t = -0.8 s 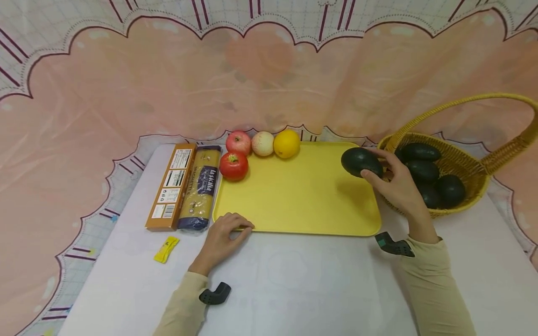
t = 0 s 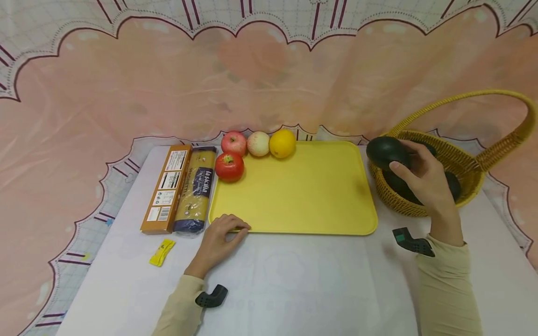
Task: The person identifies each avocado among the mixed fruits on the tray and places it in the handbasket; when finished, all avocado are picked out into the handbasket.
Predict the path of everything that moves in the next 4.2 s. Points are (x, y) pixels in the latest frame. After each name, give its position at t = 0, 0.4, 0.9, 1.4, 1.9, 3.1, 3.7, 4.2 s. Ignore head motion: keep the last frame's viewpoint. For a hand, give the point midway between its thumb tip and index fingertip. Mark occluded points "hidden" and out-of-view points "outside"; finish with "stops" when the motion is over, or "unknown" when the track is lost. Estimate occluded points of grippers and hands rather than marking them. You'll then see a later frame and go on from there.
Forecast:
dark green avocado: (388, 153) (402, 150) (418, 149) (434, 148) (440, 152) (455, 160) (449, 162) (448, 164)
right hand: (389, 154) (405, 152) (421, 150) (436, 152) (439, 152) (448, 157) (445, 161) (442, 162)

